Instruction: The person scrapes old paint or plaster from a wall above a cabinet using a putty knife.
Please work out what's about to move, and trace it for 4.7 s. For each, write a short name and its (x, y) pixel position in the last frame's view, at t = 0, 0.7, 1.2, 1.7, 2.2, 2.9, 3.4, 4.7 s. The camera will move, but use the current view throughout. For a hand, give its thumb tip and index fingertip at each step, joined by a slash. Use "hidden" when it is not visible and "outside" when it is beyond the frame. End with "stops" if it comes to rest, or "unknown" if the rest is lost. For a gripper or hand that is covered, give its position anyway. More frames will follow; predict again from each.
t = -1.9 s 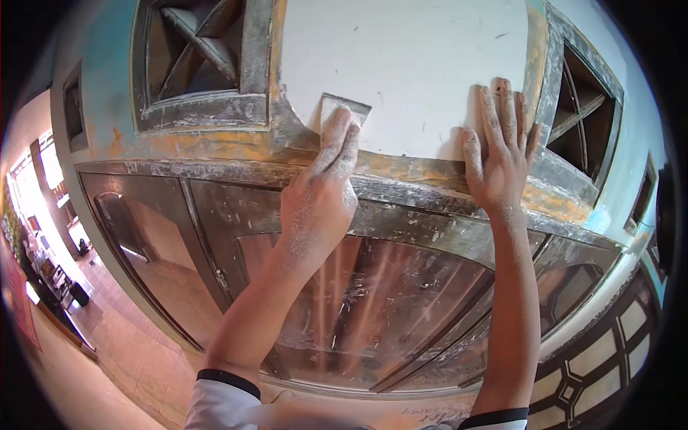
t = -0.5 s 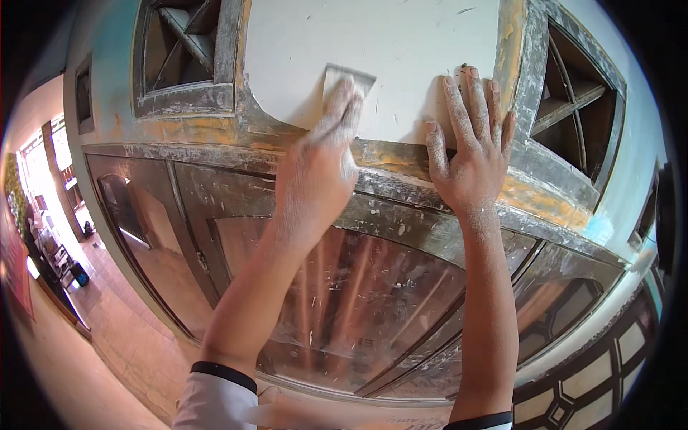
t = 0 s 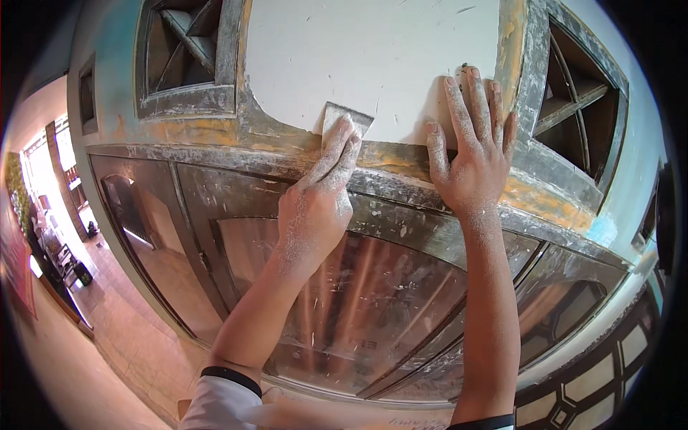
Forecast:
metal putty knife: (346, 124) (307, 126) (293, 113) (282, 110) (261, 146) (256, 118) (254, 114) (260, 115)
left hand: (330, 171)/(353, 127) (294, 176)/(314, 125) (281, 163)/(302, 117) (276, 162)/(295, 117) (252, 188)/(270, 148) (239, 170)/(264, 128) (232, 166)/(260, 124) (230, 157)/(263, 124)

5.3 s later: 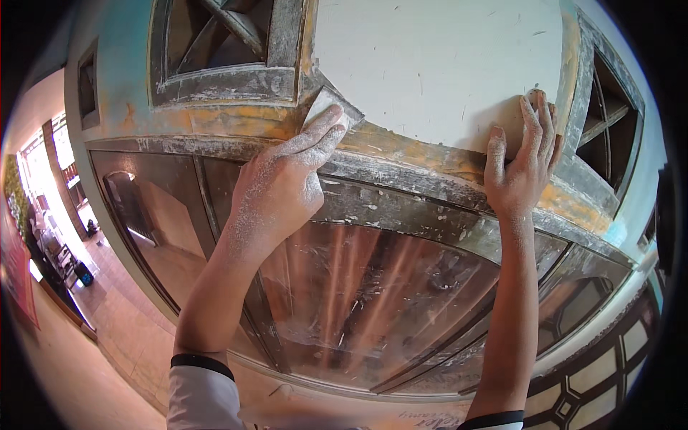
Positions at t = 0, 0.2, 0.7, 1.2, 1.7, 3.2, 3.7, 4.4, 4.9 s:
metal putty knife: (330, 114) (336, 116) (344, 124) (354, 131) (365, 139) (405, 154) (459, 180) (529, 194) (526, 188)
left hand: (303, 168)/(338, 127) (306, 168)/(343, 129) (324, 177)/(355, 136) (336, 182)/(365, 144) (345, 188)/(375, 151) (399, 210)/(418, 163) (446, 223)/(453, 178) (444, 131)/(451, 99) (392, 102)/(407, 62)
right hand: (501, 127)/(523, 94) (500, 126)/(522, 94) (497, 126)/(521, 92) (505, 144)/(519, 107) (507, 152)/(517, 115) (501, 149)/(515, 115) (512, 167)/(525, 140) (521, 227)/(537, 193) (517, 217)/(523, 183)

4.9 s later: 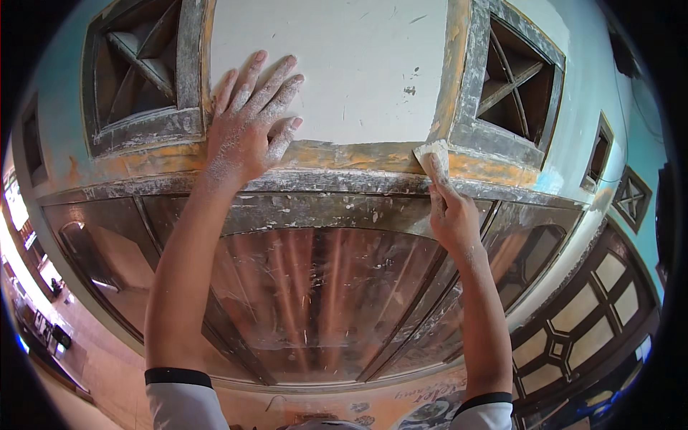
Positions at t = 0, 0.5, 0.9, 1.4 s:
metal putty knife: (434, 162) (435, 160) (430, 159) (419, 165)
right hand: (432, 189)/(431, 158) (432, 185)/(432, 155) (421, 186)/(427, 152) (413, 191)/(419, 156)

